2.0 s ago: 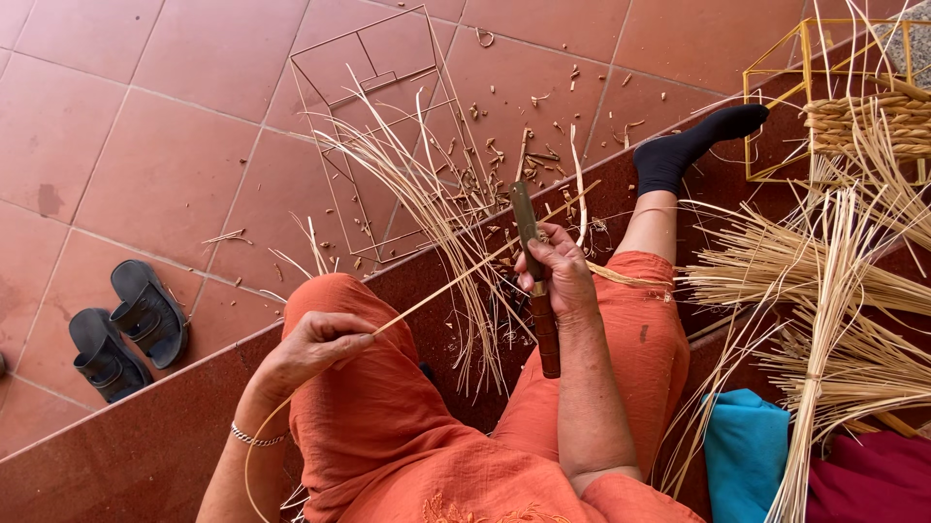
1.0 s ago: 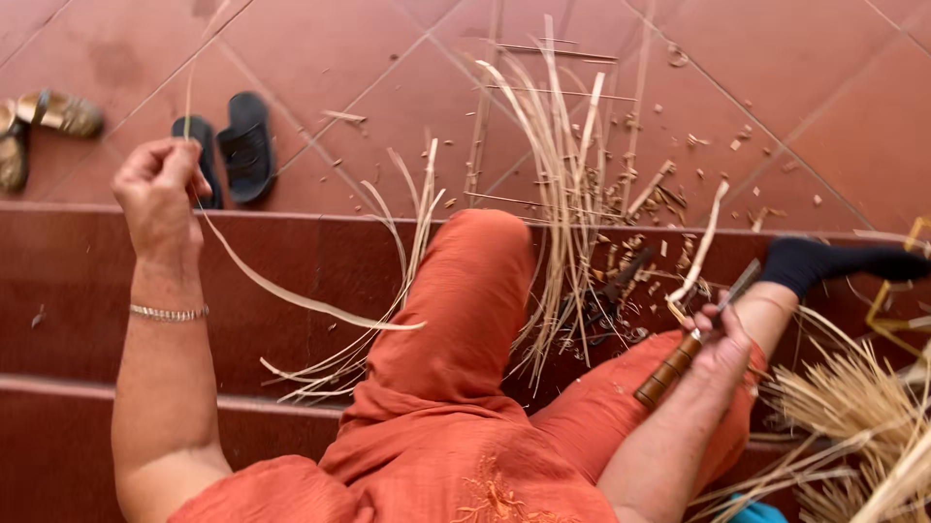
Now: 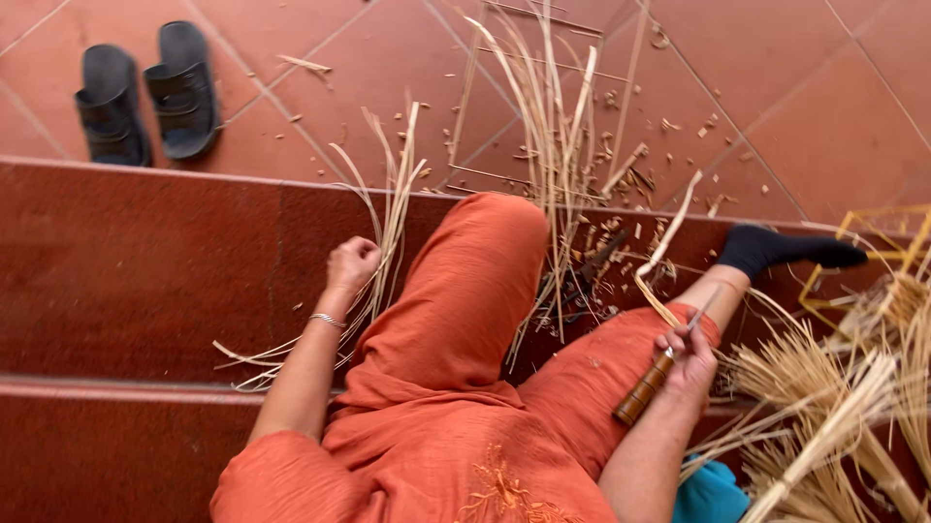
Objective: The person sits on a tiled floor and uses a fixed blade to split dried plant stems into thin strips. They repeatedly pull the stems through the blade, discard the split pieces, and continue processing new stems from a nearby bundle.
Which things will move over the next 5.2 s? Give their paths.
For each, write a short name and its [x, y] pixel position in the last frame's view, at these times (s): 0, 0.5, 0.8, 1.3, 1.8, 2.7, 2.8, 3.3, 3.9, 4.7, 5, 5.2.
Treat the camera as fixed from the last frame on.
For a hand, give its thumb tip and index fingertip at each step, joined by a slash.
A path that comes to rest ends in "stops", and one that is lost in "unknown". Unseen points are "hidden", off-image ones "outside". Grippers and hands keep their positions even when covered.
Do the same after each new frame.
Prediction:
wooden-handled knife: [668, 354] [661, 347] [659, 342] [659, 337] [658, 338] [647, 402] [639, 403] [640, 409] [648, 416] [699, 432] [659, 419] [655, 423]
thin dried plant strip: hidden hidden hidden hidden [605, 312] [765, 310] [783, 337] [806, 366] [785, 379] [799, 412] [806, 391] [822, 395]
left hand: [390, 235]/[384, 235] [562, 187]/[568, 177] [548, 215]/[545, 199] [543, 215]/[546, 201] [586, 253]/[588, 244] [627, 338]/[637, 334] [628, 348]/[638, 345] [632, 366]/[646, 360] [635, 380]/[652, 376] [633, 383]/[644, 379] [648, 388]/[658, 380] [649, 391]/[662, 386]
right hand: [703, 307]/[692, 296] [691, 308]/[683, 293] [687, 301]/[680, 287] [686, 296]/[679, 284] [685, 297]/[680, 283] [666, 372]/[676, 334] [656, 372]/[659, 341] [653, 382]/[655, 367] [660, 390]/[661, 378] [719, 406]/[718, 393] [673, 397]/[674, 382] [668, 399]/[669, 386]

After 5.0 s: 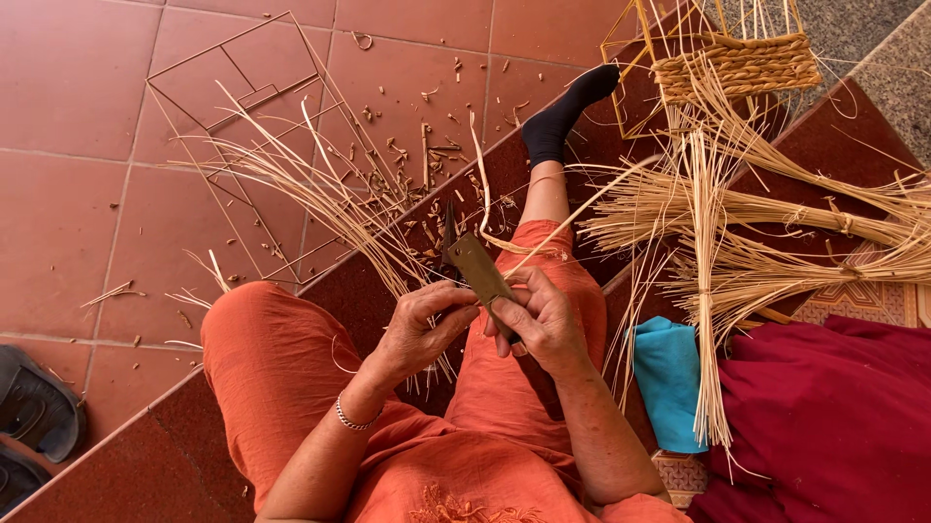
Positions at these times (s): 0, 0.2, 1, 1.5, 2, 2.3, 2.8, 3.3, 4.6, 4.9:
wooden-handled knife: [508, 325] [506, 332] [516, 324] [535, 302] [538, 301] [537, 304] [572, 287] [603, 282] [724, 279] [791, 294]
thin dried plant strip: [577, 212] [587, 206] [585, 209] [586, 229] [590, 228] [589, 227] [609, 238] [622, 240] [596, 253] [567, 259]
left hand: [475, 312]/[479, 299] [477, 313]/[481, 301] [468, 318]/[473, 308] [461, 318]/[466, 309] [462, 311]/[468, 304] [483, 303]/[490, 287] [493, 304]/[498, 296] [482, 299]/[488, 293] [424, 284]/[435, 278] [407, 276]/[416, 271]
right hand: [500, 301]/[498, 287] [498, 305]/[496, 294] [508, 292]/[507, 287] [531, 273]/[530, 271] [533, 270]/[533, 269] [532, 274]/[533, 271] [570, 262]/[569, 261] [603, 253]/[604, 253] [741, 235]/[740, 234] [824, 245]/[823, 242]

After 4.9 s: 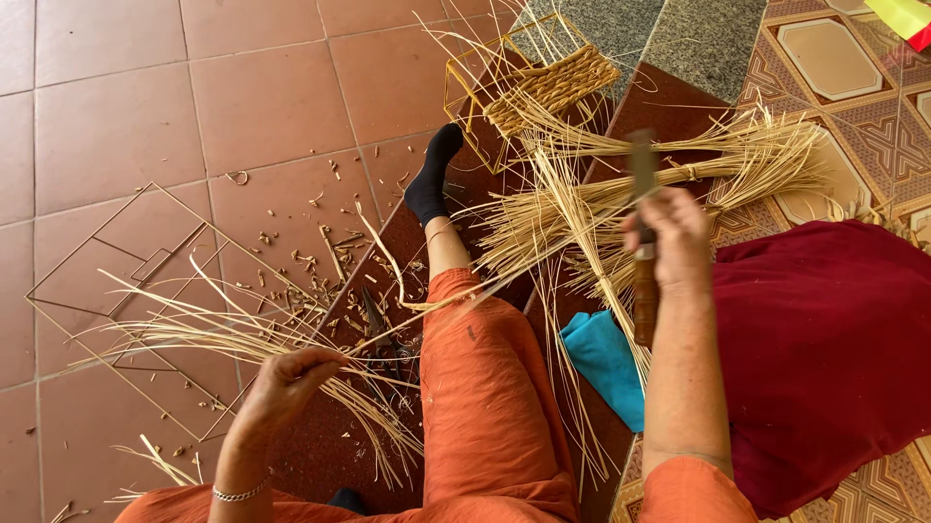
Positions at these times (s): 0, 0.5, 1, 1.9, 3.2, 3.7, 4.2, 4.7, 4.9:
wooden-handled knife: [644, 244] [684, 269] [503, 361] [477, 323] [450, 344] [495, 311] [526, 303] [551, 295] [565, 291]
thin dried plant strip: [473, 291] [376, 222] [205, 329] [372, 345] [409, 328] [407, 329] [389, 348] [376, 345] [339, 364]
left hand: [335, 367]/[343, 359] [332, 309]/[338, 303] [270, 316]/[261, 314] [340, 360]/[334, 339] [343, 406]/[349, 393] [294, 444]/[299, 430] [251, 469]/[264, 459] [234, 467]/[246, 455] [238, 464]/[251, 452]
right hand: [645, 197]/[645, 195] [704, 221]/[700, 223] [482, 323]/[457, 309] [472, 285]/[448, 272] [436, 317]/[432, 309] [485, 278]/[483, 266] [520, 268]/[521, 251] [547, 257]/[546, 242] [567, 249]/[569, 232]

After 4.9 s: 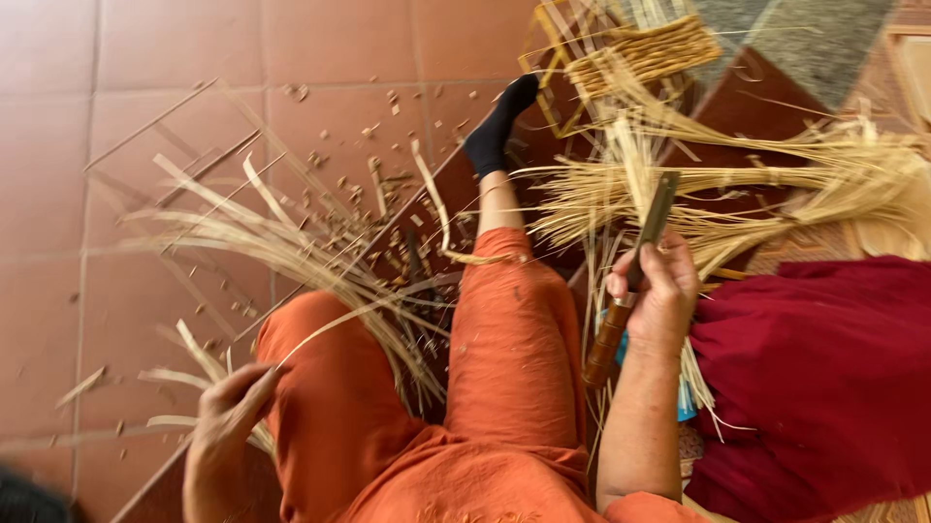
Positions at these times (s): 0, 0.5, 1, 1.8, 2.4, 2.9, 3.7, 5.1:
wooden-handled knife: [631, 283] [443, 377] [470, 319] [428, 393] [455, 346] [418, 408] [429, 380] [456, 346]
thin dried plant strip: [378, 304] [447, 286] [412, 309] [448, 274] [454, 282] [454, 271] [449, 267] [451, 283]
left hand: [274, 377]/[286, 369] [374, 371]/[381, 355] [331, 406]/[338, 398] [383, 394]/[394, 386] [375, 401]/[389, 393] [380, 387]/[391, 387] [379, 394]/[390, 394] [368, 411]/[379, 412]
right hand: [645, 241]/[651, 223] [423, 352]/[404, 328] [459, 284]/[444, 267] [407, 369]/[401, 364] [441, 320]/[443, 318] [394, 388]/[387, 372] [409, 358]/[407, 359] [440, 316]/[437, 310]

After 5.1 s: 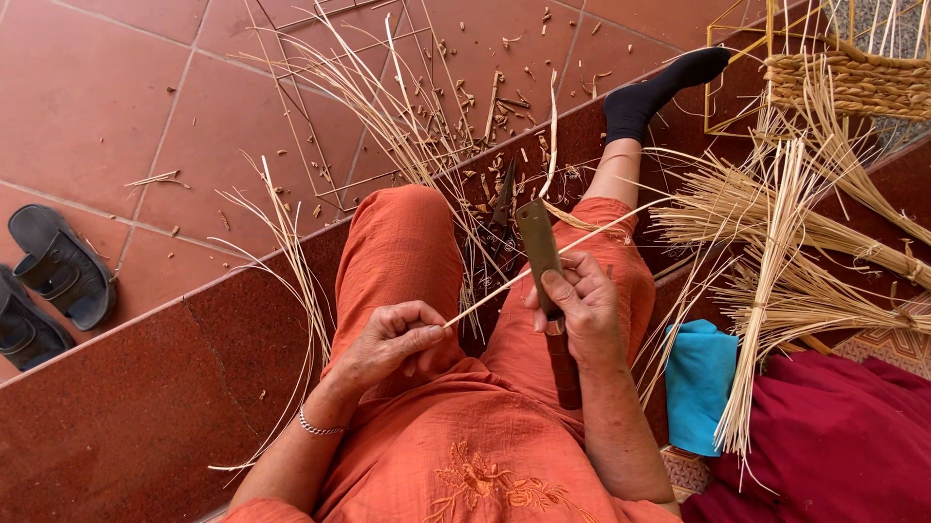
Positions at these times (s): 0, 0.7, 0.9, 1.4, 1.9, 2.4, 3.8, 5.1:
wooden-handled knife: [551, 308] [501, 346] [506, 344] [508, 344] [566, 311] [501, 343] [542, 311] [530, 313]
thin dried plant strip: [575, 244] [593, 223] [597, 218] [595, 219] [561, 191] [591, 208] [572, 239] [570, 234]
left hand: [440, 330]/[447, 334] [462, 321]/[469, 313] [464, 317]/[469, 310] [464, 315]/[466, 306] [455, 305]/[462, 301] [459, 319]/[465, 310] [435, 337]/[447, 335] [470, 303]/[473, 289]
right hand: [550, 272]/[545, 264] [489, 317]/[486, 302] [495, 312]/[492, 298] [497, 309]/[493, 294] [572, 271]/[569, 251] [489, 310]/[486, 296] [540, 276]/[538, 268] [528, 278]/[527, 264]

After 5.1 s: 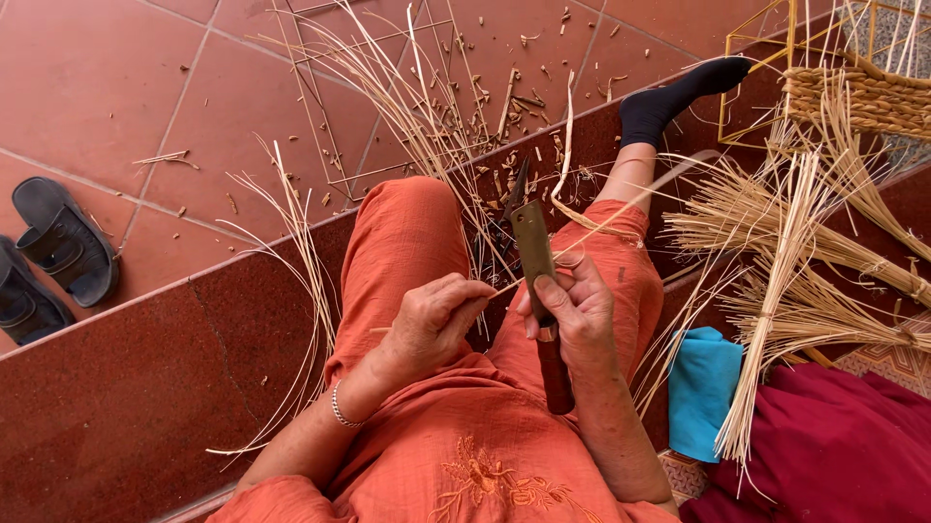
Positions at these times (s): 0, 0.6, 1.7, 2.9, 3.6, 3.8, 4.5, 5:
wooden-handled knife: [544, 312] [546, 315] [539, 320] [570, 305] [601, 282] [615, 286] [594, 283] [586, 287]
thin dried plant strip: [589, 235] [587, 241] [585, 239] [556, 266] [239, 278] [278, 315] hidden hidden
left hand: [485, 299]/[489, 285] [458, 311]/[461, 306] [454, 324]/[453, 320] [428, 319]/[429, 313] [232, 277]/[232, 275] [274, 307]/[273, 307] [325, 347]/[309, 346] [436, 162]/[441, 154]
right hand: [544, 277]/[543, 263] [544, 280]/[542, 272] [537, 285]/[534, 280] [572, 268]/[573, 263] [612, 237]/[594, 227] [622, 228]/[605, 221] [595, 235]/[581, 223] [588, 240]/[575, 226]

